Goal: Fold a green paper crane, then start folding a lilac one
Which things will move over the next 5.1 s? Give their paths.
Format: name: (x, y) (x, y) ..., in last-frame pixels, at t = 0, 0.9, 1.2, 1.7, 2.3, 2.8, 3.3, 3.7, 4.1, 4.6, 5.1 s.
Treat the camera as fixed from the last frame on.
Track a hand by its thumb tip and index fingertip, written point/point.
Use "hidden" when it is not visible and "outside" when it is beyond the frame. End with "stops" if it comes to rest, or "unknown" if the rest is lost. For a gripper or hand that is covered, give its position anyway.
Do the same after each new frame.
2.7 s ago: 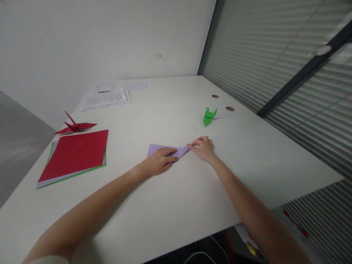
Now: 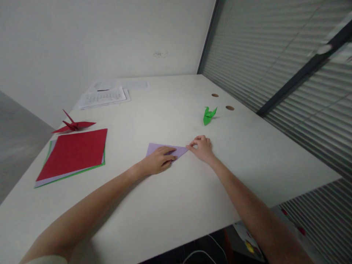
lilac folded paper: (166, 152) (166, 151) (166, 151) (166, 151) (166, 151) (166, 151) (165, 151) (166, 152) (167, 150) (166, 152) (170, 136)
left hand: (171, 161)/(177, 160) (172, 162)/(176, 160) (172, 162)/(180, 157) (172, 162)/(180, 158) (171, 162)/(180, 158) (171, 162)/(180, 158) (170, 163)/(179, 158) (170, 163)/(179, 158) (170, 163)/(179, 159) (174, 161)/(174, 157) (167, 138)/(162, 122)
right hand: (187, 146)/(189, 147) (187, 146)/(191, 147) (187, 146)/(191, 147) (185, 145)/(189, 140) (193, 143)/(196, 136) (192, 143)/(193, 137) (191, 144)/(193, 138) (184, 145)/(188, 147) (185, 146)/(186, 146) (185, 146)/(186, 147) (191, 134)/(190, 127)

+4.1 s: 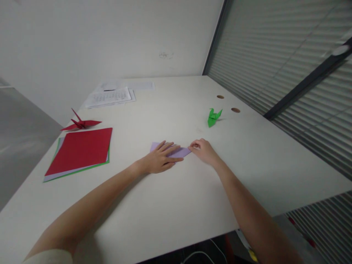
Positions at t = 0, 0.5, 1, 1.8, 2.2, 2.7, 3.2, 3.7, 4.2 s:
lilac folded paper: (170, 151) (169, 153) (175, 137) (172, 156) (172, 153) (175, 154) stops
left hand: (173, 164)/(183, 160) (177, 162)/(177, 158) (171, 139)/(167, 123) (168, 167)/(165, 167) (167, 170)/(168, 167) (164, 172)/(171, 173) (162, 167)/(172, 171) (167, 170)/(175, 171) (166, 171)/(174, 171)
right hand: (189, 147)/(190, 148) (188, 147)/(190, 148) (195, 136)/(194, 129) (176, 160)/(176, 154) (180, 162)/(177, 163) (179, 150)/(181, 151) stops

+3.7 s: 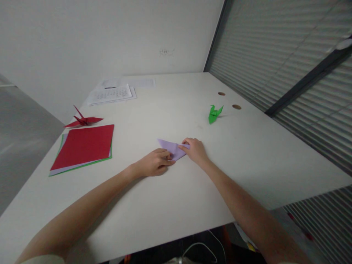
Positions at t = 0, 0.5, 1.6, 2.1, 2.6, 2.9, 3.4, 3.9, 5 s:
left hand: (168, 165)/(176, 166) (167, 166)/(175, 166) (169, 168)/(180, 160) (173, 173)/(181, 160) stops
right hand: (178, 146)/(182, 146) (179, 145)/(182, 146) (179, 145)/(182, 145) (179, 145)/(182, 145) (179, 145)/(182, 145) (179, 145)/(182, 145) (180, 145)/(182, 144) (182, 146)/(183, 144) (190, 140)/(193, 143)

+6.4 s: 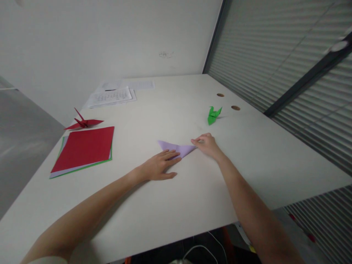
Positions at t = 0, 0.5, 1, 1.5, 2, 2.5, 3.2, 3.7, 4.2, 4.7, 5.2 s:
right hand: (191, 141)/(193, 142) (189, 145)/(191, 146) (190, 147)/(192, 147) (194, 144)/(196, 145) (195, 142)/(195, 144) (188, 148)/(192, 148) stops

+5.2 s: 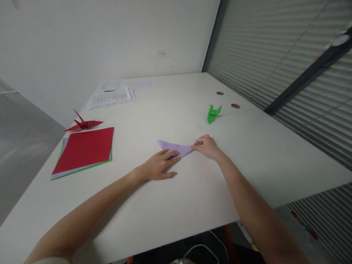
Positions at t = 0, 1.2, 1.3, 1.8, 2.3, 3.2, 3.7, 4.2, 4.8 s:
right hand: (190, 146)/(194, 146) (191, 148)/(194, 148) (191, 148)/(194, 148) (194, 147)/(201, 143) (186, 144)/(191, 139) (197, 148)/(200, 136) (202, 141)/(201, 133) (195, 147)/(196, 134) (193, 136)/(190, 138)

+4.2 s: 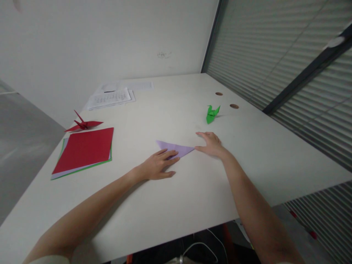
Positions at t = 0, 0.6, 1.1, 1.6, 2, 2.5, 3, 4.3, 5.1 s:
left hand: (173, 174)/(180, 159) (174, 174)/(180, 159) (174, 174)/(180, 159) (174, 174)/(180, 158) (174, 168)/(181, 158) (170, 158)/(167, 143) (171, 160)/(172, 149) stops
right hand: (194, 147)/(195, 134) (191, 136)/(188, 138) (189, 140)/(189, 146) (189, 145)/(189, 149) (179, 151)/(179, 155) (178, 154)/(177, 155) (179, 152)/(176, 153) (181, 156)/(182, 153) (184, 153)/(181, 143)

